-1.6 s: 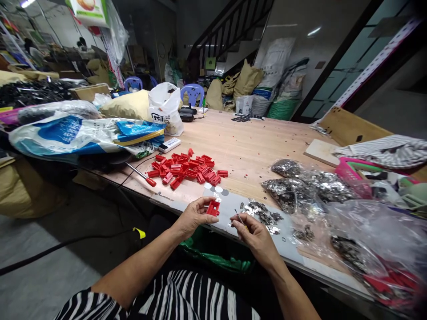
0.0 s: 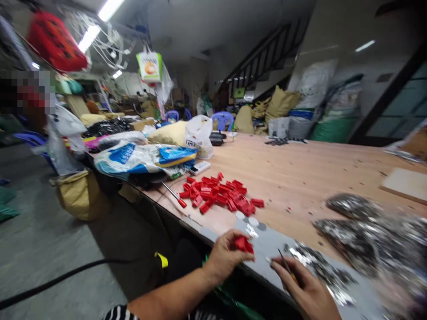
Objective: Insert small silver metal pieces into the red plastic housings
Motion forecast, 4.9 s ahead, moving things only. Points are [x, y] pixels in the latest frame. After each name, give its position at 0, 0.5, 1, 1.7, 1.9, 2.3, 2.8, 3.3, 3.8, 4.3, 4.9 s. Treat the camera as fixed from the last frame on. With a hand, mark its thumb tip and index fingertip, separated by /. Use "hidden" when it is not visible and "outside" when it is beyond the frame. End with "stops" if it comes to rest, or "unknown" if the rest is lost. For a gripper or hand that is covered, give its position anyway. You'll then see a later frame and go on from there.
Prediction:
red plastic housing: [244, 244] [247, 252] [249, 260] [255, 277] [257, 282] [256, 282] [232, 248] [232, 247] [234, 246] [240, 252] [249, 255]
small yellow-handled screwdriver: [287, 266] [271, 262] [269, 269] [276, 271] [276, 275] [273, 280] [264, 241] [259, 235] [266, 244] [271, 254] [270, 253]
small silver metal piece: [269, 260] [257, 255] [257, 263] hidden hidden hidden hidden hidden hidden hidden hidden
left hand: [258, 258]/[248, 240] [256, 264]/[251, 243] [257, 271]/[257, 253] [266, 286]/[267, 269] [268, 293]/[270, 277] [264, 300]/[260, 277] [237, 254]/[230, 240] [236, 254]/[229, 241] [239, 252]/[233, 240] [247, 259]/[239, 245] [257, 265]/[252, 247]
right hand: [272, 267]/[272, 264] [262, 259]/[260, 259] [263, 267]/[255, 265] [262, 271]/[269, 274] [264, 277]/[271, 279] [267, 290]/[266, 281] [259, 240]/[257, 241] [257, 238]/[254, 235] [264, 246]/[260, 247] [264, 255]/[263, 259] [259, 252]/[261, 260]

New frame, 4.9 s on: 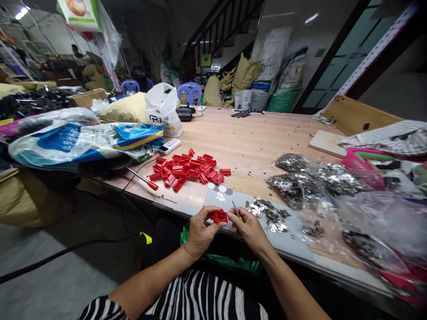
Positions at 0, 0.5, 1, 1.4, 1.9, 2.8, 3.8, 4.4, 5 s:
red plastic housing: [220, 217] [222, 222] [223, 222] [222, 219] [220, 217] [220, 220] [221, 225] [223, 247] hidden
small yellow-handled screwdriver: [236, 211] [239, 218] [240, 218] [244, 220] [234, 227] [232, 226] [233, 228] [258, 214] [248, 201]
left hand: [226, 223]/[222, 210] [227, 228]/[229, 215] [229, 228]/[229, 215] [229, 225]/[225, 213] [225, 225]/[227, 212] [225, 227]/[226, 216] [217, 216]/[221, 219] [229, 251]/[227, 246] [210, 191]/[211, 181]
right hand: [227, 212]/[229, 218] [229, 216]/[234, 224] [228, 217]/[235, 224] [236, 220]/[237, 225] [234, 229]/[230, 227] [232, 227]/[226, 223] [232, 232]/[224, 219] [252, 214]/[252, 214] [248, 204]/[249, 204]

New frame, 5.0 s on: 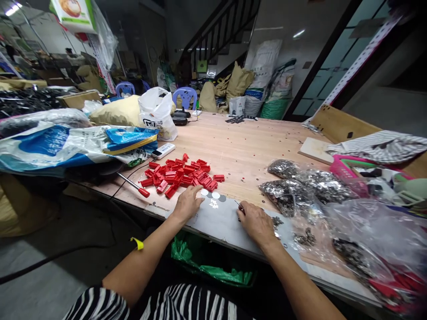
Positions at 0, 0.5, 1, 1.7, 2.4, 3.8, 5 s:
red plastic housing: hidden [197, 186] [196, 195] [202, 209] [209, 224] [209, 227] [211, 229]
small yellow-handled screwdriver: [240, 207] [236, 211] [229, 217] [233, 215] [222, 224] [226, 220] [235, 222]
left hand: [203, 198]/[204, 187] [195, 192]/[196, 190] [196, 198]/[194, 191] [203, 214]/[197, 198] [214, 231]/[213, 218] [211, 232]/[212, 218] [214, 234]/[213, 221]
right hand: [241, 210]/[241, 210] [237, 215]/[234, 213] [230, 220]/[227, 221] [225, 216]/[224, 218] [220, 225]/[216, 228] [221, 223]/[222, 227] [225, 224]/[228, 231]

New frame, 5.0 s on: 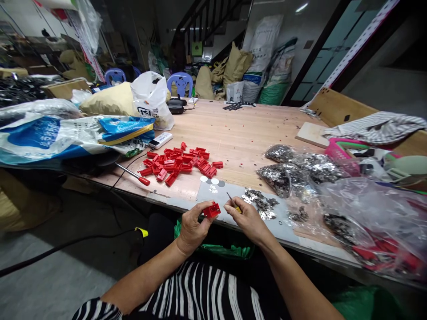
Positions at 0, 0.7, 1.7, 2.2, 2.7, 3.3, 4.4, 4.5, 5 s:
red plastic housing: [211, 211] [197, 205] [195, 209] [201, 214] [204, 217] [207, 215] [216, 217] [215, 218] [217, 221]
small yellow-handled screwdriver: [234, 204] [213, 178] [215, 181] [386, 226] outside outside [234, 214] stops
left hand: [215, 216]/[214, 204] [201, 209]/[198, 199] [199, 214]/[195, 203] [206, 221]/[198, 206] [207, 221]/[199, 207] [211, 221]/[203, 207] [220, 223]/[220, 210] stops
right hand: [225, 206]/[228, 212] [213, 179]/[210, 177] [215, 184]/[213, 179] [374, 222]/[367, 216] outside outside [225, 215]/[229, 220] stops

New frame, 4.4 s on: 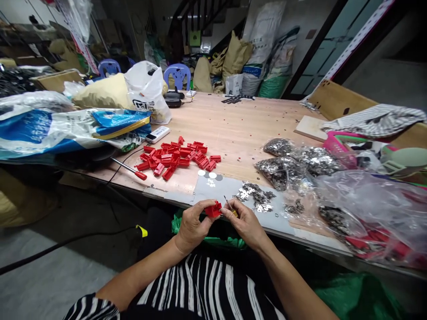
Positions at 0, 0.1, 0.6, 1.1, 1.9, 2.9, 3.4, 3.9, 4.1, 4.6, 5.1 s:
red plastic housing: [213, 210] [212, 211] [214, 213] [214, 218] [199, 201] [203, 200] [205, 201] stops
small yellow-handled screwdriver: [231, 207] [230, 207] [231, 206] [228, 210] [222, 186] [217, 196] [225, 198] [221, 207] [221, 208] [219, 208] [217, 208]
left hand: [217, 216]/[217, 203] [217, 216]/[217, 204] [217, 218]/[218, 205] [218, 224]/[219, 211] [203, 205]/[197, 196] [206, 206]/[207, 191] [211, 208]/[207, 192] [210, 206]/[215, 192] stops
right hand: [222, 207]/[226, 213] [221, 208]/[225, 212] [221, 209]/[226, 215] [219, 216]/[223, 216] [218, 189]/[217, 188] [208, 199]/[211, 198] [219, 200]/[219, 201] [222, 208]/[217, 206] [222, 208]/[216, 206] stops

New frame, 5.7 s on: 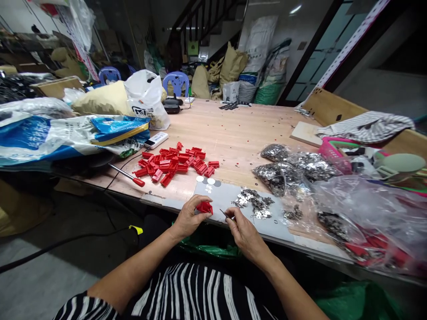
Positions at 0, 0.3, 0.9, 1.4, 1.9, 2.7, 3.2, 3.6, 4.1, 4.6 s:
red plastic housing: [205, 208] [212, 215] [215, 222] [211, 237] hidden hidden hidden hidden hidden hidden
small yellow-handled screwdriver: [227, 216] [222, 216] [226, 223] [244, 227] [310, 217] [298, 215] [296, 212] [318, 212] [272, 208] [260, 210]
left hand: [212, 213]/[212, 203] [209, 209]/[208, 212] [212, 217]/[213, 217] [217, 241]/[212, 237] [217, 248]/[216, 240] [217, 244]/[214, 239] stops
right hand: [228, 217]/[224, 214] [223, 221]/[216, 205] [223, 225]/[215, 217] [243, 229]/[235, 225] [310, 220]/[300, 211] [298, 221]/[293, 207] [298, 214]/[291, 209] [309, 209]/[303, 207] [268, 206]/[263, 198] [260, 210]/[254, 205]

